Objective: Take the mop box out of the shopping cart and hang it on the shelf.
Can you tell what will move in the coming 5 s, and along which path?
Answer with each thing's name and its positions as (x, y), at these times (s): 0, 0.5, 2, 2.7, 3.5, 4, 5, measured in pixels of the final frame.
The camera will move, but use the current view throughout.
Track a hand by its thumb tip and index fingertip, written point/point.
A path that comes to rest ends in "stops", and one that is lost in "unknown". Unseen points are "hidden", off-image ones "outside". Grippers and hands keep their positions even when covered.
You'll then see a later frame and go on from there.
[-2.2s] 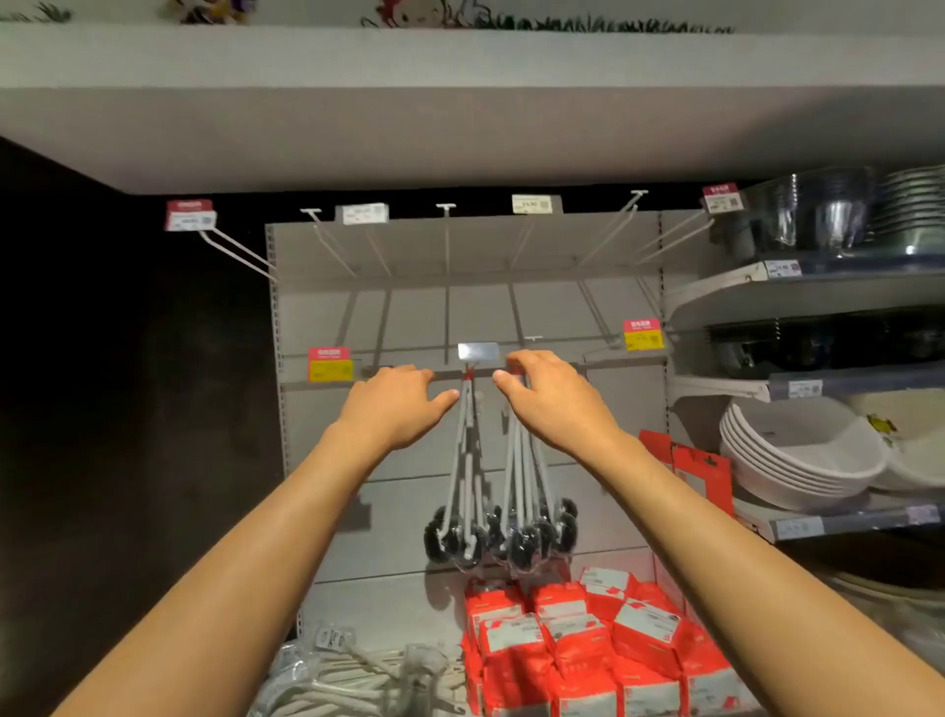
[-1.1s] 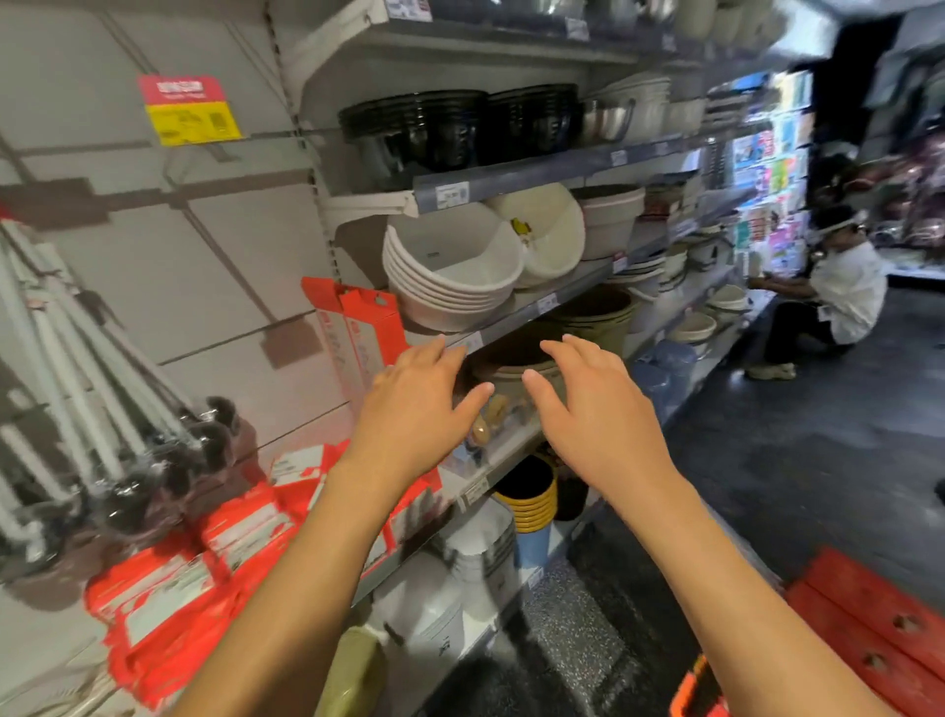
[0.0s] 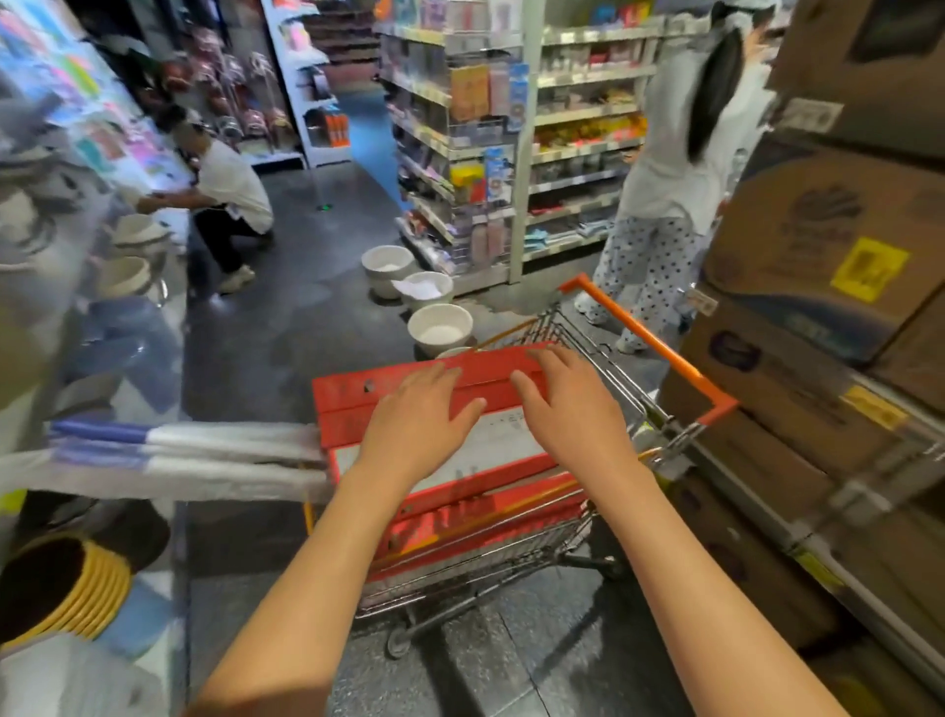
red and white mop box: (428, 378) (428, 378) (438, 374) (450, 369) (344, 381) outside outside
left hand: (482, 398)/(458, 364) (535, 373)/(511, 367) (489, 355)/(442, 381) (494, 339)/(482, 364) (430, 339)/(422, 348) (335, 701)/outside unknown
right hand: (517, 370)/(532, 352) (572, 358)/(576, 350) (536, 341)/(540, 348) (547, 335)/(546, 331) (510, 254)/(491, 230) (387, 503)/(390, 350) unknown

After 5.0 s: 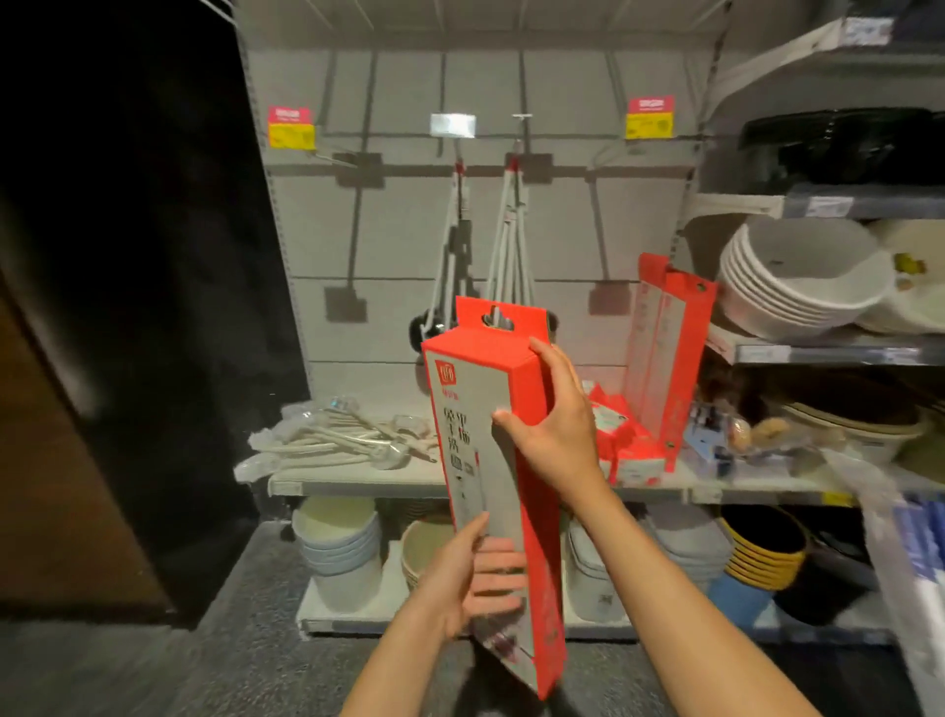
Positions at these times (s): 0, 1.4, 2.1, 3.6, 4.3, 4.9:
red and white mop box: (495, 495) (332, 350) (333, 291) (348, 295) (359, 306) (356, 306)
left hand: (492, 515)/(518, 549) (254, 246)/(274, 254) (282, 205)/(296, 215) (303, 238)/(315, 239) (309, 307)/(314, 302) (306, 298)/(311, 294)
right hand: (496, 414)/(524, 342) (326, 249)/(340, 223) (330, 203)/(339, 183) (332, 197)/(344, 179) (325, 297)/(349, 284) (338, 290)/(349, 276)

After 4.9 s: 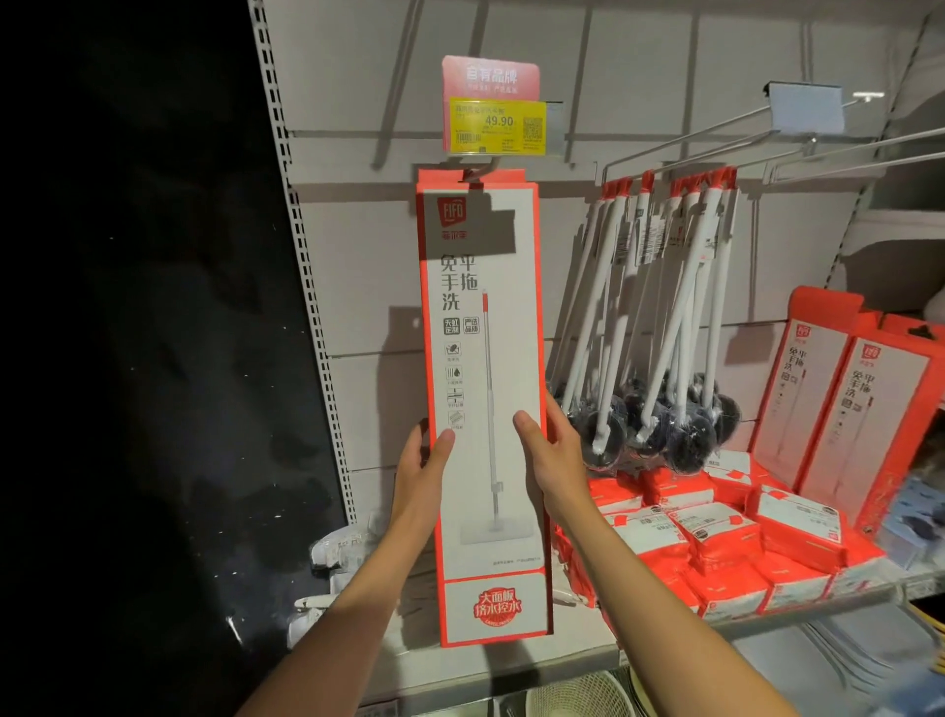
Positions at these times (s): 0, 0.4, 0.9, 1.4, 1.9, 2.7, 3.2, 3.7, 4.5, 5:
red and white mop box: (484, 414) (473, 392) (462, 371) (458, 358) (456, 348) (464, 330) (450, 351) (450, 351) hidden hidden
left hand: (449, 433)/(447, 421) (449, 396)/(452, 387) (449, 369)/(454, 365) (447, 355)/(447, 357) (434, 364)/(438, 362) (439, 351)/(452, 368) (554, 405)/(526, 366) outside/(876, 538) unknown
right hand: (517, 416)/(524, 385) (507, 382)/(514, 357) (503, 355)/(506, 334) (486, 351)/(494, 330) (477, 356)/(481, 336) (487, 354)/(498, 344) (599, 383)/(607, 359) outside unknown

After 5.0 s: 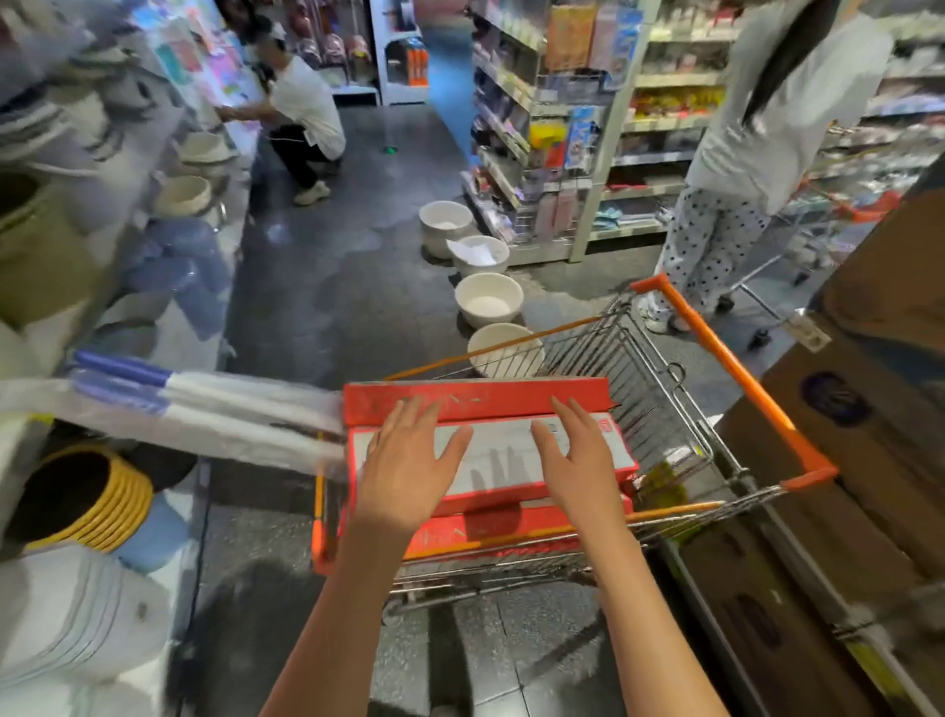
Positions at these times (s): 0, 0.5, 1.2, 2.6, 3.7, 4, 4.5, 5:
red and white mop box: (490, 461) (490, 461) (487, 462) (527, 440) (577, 346) (560, 376) (415, 650) hidden
left hand: (461, 424)/(436, 392) (555, 411)/(530, 397) (535, 417)/(513, 428) (567, 399)/(560, 400) (550, 286)/(529, 277) (525, 331)/(504, 305) outside unknown
right hand: (534, 424)/(550, 398) (600, 424)/(604, 415) (581, 446)/(578, 456) (620, 423)/(617, 453) (594, 341)/(621, 301) (591, 355)/(598, 306) (469, 581)/(465, 479) unknown

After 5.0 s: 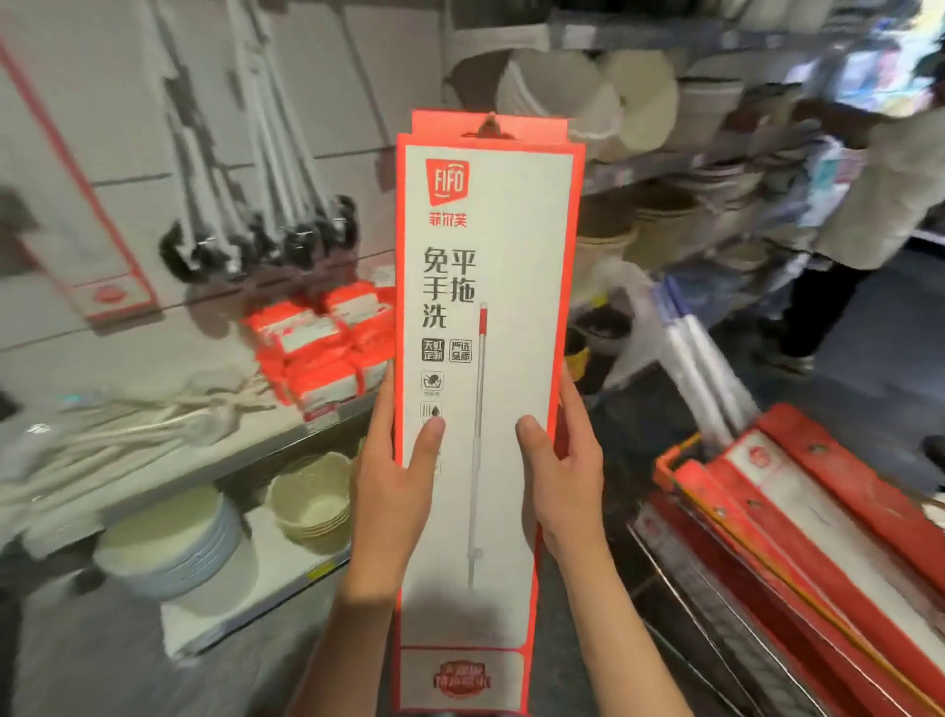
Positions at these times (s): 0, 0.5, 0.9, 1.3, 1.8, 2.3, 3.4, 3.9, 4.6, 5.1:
red and white mop box: (478, 436) (246, 461) (190, 387) (182, 356) (97, 339) outside outside outside outside outside
left hand: (434, 420)/(400, 361) (185, 462)/(123, 423) (138, 391)/(89, 345) (125, 356)/(82, 309) (24, 327)/outside outside outside outside outside outside
right hand: (519, 414)/(553, 361) (295, 434)/(309, 373) (237, 360)/(239, 309) (217, 328)/(211, 287) (128, 303)/(117, 256) (13, 254)/(7, 205) outside outside outside outside

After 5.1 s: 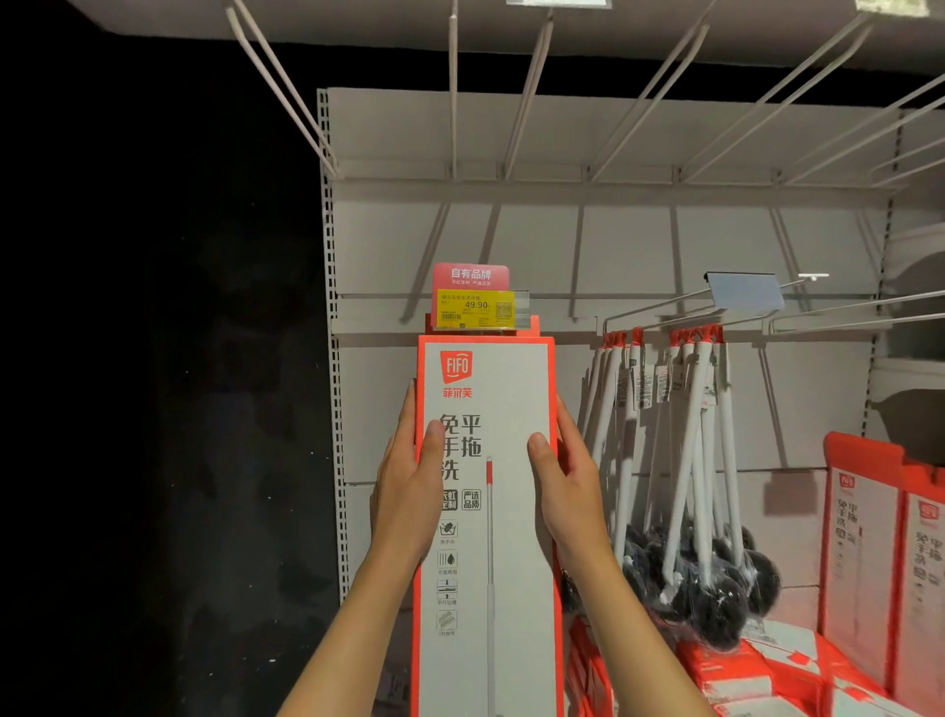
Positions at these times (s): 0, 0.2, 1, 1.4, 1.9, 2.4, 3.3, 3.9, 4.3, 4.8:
red and white mop box: (487, 540) (485, 533) (477, 525) (478, 521) (480, 511) (477, 502) (470, 477) (473, 475) (465, 476) (465, 476)
left hand: (445, 426)/(423, 382) (447, 416)/(426, 378) (446, 447)/(449, 439) (442, 444)/(451, 446) (444, 438)/(450, 451) (446, 440)/(439, 431) (444, 433)/(433, 439) (447, 474)/(445, 468) (466, 525)/(454, 489) (580, 695)/(550, 615)
right hand: (533, 438)/(548, 392) (525, 429)/(542, 388) (506, 406)/(516, 380) (494, 442)/(513, 412) (498, 454)/(511, 428) (496, 459)/(509, 431) (489, 464)/(503, 437) (496, 472)/(515, 453) (515, 519)/(534, 483) (658, 708)/(667, 636)

